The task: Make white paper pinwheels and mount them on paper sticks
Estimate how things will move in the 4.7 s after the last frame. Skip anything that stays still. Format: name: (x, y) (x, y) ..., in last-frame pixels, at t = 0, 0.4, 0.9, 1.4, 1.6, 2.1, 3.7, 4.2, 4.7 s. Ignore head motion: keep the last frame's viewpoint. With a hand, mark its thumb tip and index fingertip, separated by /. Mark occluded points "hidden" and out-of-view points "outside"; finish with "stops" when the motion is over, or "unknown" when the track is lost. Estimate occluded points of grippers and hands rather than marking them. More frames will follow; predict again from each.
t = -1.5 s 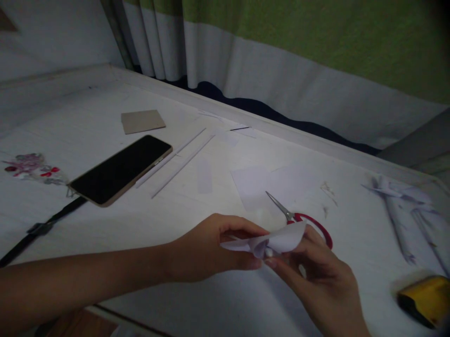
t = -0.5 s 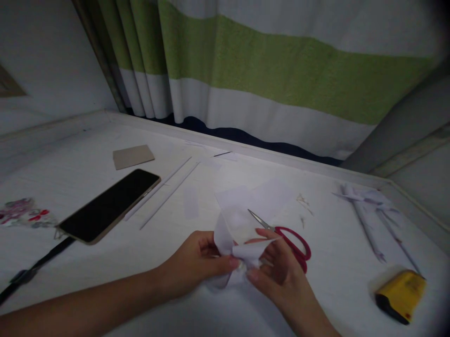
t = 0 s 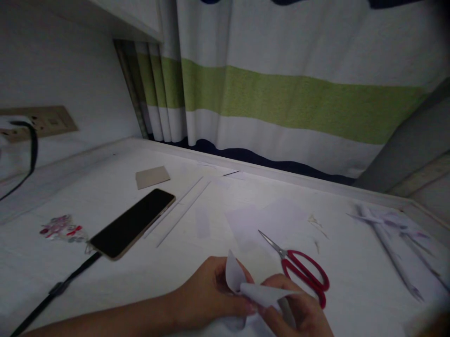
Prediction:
white paper pinwheel: (253, 294) (241, 275) (136, 134) (189, 145) hidden hidden hidden hidden hidden
rolled white paper stick: (184, 213) (184, 213) (182, 218) (242, 217) hidden (362, 247) outside (428, 159) (381, 137)
left hand: (258, 320)/(252, 294) (246, 294)/(248, 277) (148, 137)/(150, 129) (206, 156)/(209, 136) unknown

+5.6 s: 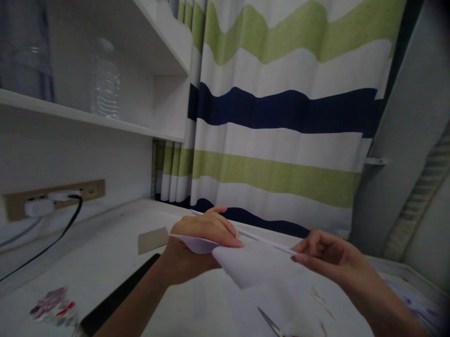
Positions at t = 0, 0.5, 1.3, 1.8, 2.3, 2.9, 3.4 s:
white paper pinwheel: (236, 257) (313, 325) (270, 322) (270, 326) (271, 325) (267, 332) (271, 333)
rolled white paper stick: (264, 242) (243, 262) (293, 269) (285, 285) (289, 292) (289, 298) (293, 307)
left hand: (234, 266)/(240, 253) outside (270, 330)/(282, 319) (267, 336)/(283, 324) outside/(288, 319) outside/(288, 332) outside/(290, 325)
right hand: (294, 256)/(310, 258) (261, 306)/(263, 285) (294, 276)/(290, 273) (296, 301)/(281, 278) (299, 306)/(281, 282) (303, 311)/(277, 284) (309, 319)/(281, 292)

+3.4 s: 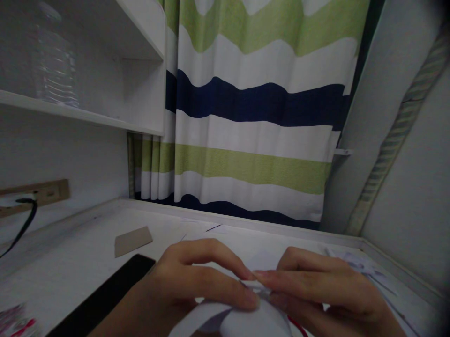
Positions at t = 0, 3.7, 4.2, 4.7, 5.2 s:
white paper pinwheel: (239, 318) (252, 287) (230, 240) (225, 229) (217, 222)
left hand: (233, 336)/(256, 308) (238, 298)/(243, 278) (231, 244)/(230, 240) (227, 235)/(227, 231) (210, 216)/(218, 220)
right hand: (276, 298)/(251, 278) (267, 295)/(257, 281) (248, 254)/(243, 254) (239, 249)/(232, 245) (238, 246)/(234, 244)

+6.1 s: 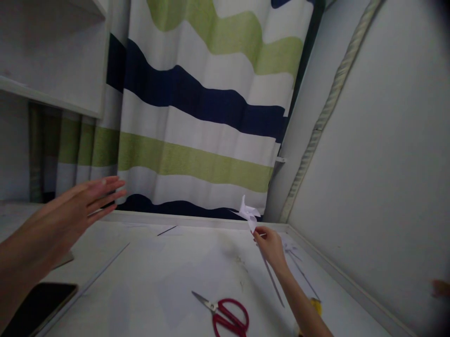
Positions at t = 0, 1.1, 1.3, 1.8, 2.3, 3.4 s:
white paper pinwheel: (247, 213) (205, 208) (199, 210) (205, 200) (208, 200) (192, 221)
rolled white paper stick: (269, 270) (226, 251) (223, 253) (227, 271) (226, 271) (202, 257)
left hand: (98, 185)/(116, 182) (175, 238)/(178, 215) (173, 235)/(183, 222) (195, 269)/(200, 228) (182, 248)/(183, 210) (196, 238)/(197, 249)
right hand: (252, 230)/(252, 225) (223, 244)/(218, 235) (219, 248)/(215, 236) (219, 245)/(223, 226) (220, 244)/(223, 229) (202, 267)/(203, 254)

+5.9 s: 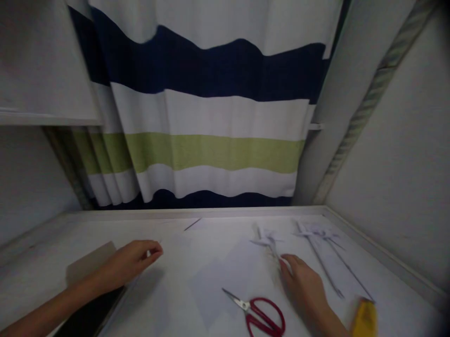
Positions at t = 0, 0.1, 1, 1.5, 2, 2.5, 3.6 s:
rolled white paper stick: (281, 264) (286, 266) (277, 270) (291, 285) stops
white paper square: (211, 292) (211, 292) (211, 292) (211, 292) (211, 292) (211, 292) (197, 292)
red-handled scissors: (250, 309) (250, 309) (250, 309) (251, 313) (240, 325) (242, 325) hidden
left hand: (163, 252)/(163, 260) (164, 261)/(162, 266) (160, 310)/(171, 300) (175, 320)/(192, 284) (183, 333)/(202, 298) (161, 307)/(176, 282) (175, 275)/(184, 272)
right hand: (286, 264)/(282, 261) (288, 264)/(284, 261) (277, 271)/(275, 269) (252, 320)/(243, 285) outside/(224, 296) (218, 292)/(218, 263) (218, 268)/(213, 271)

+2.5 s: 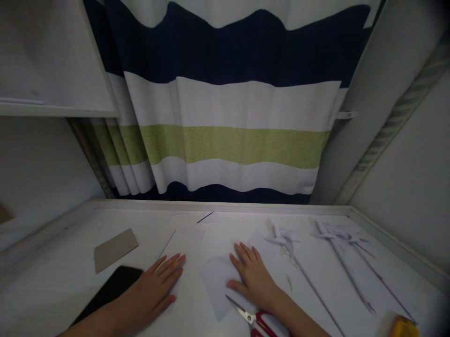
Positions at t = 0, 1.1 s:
white paper square: (224, 284) (208, 286)
left hand: (173, 294)/(188, 272) (186, 268)/(195, 266)
right hand: (229, 286)/(229, 256) (230, 264)/(225, 267)

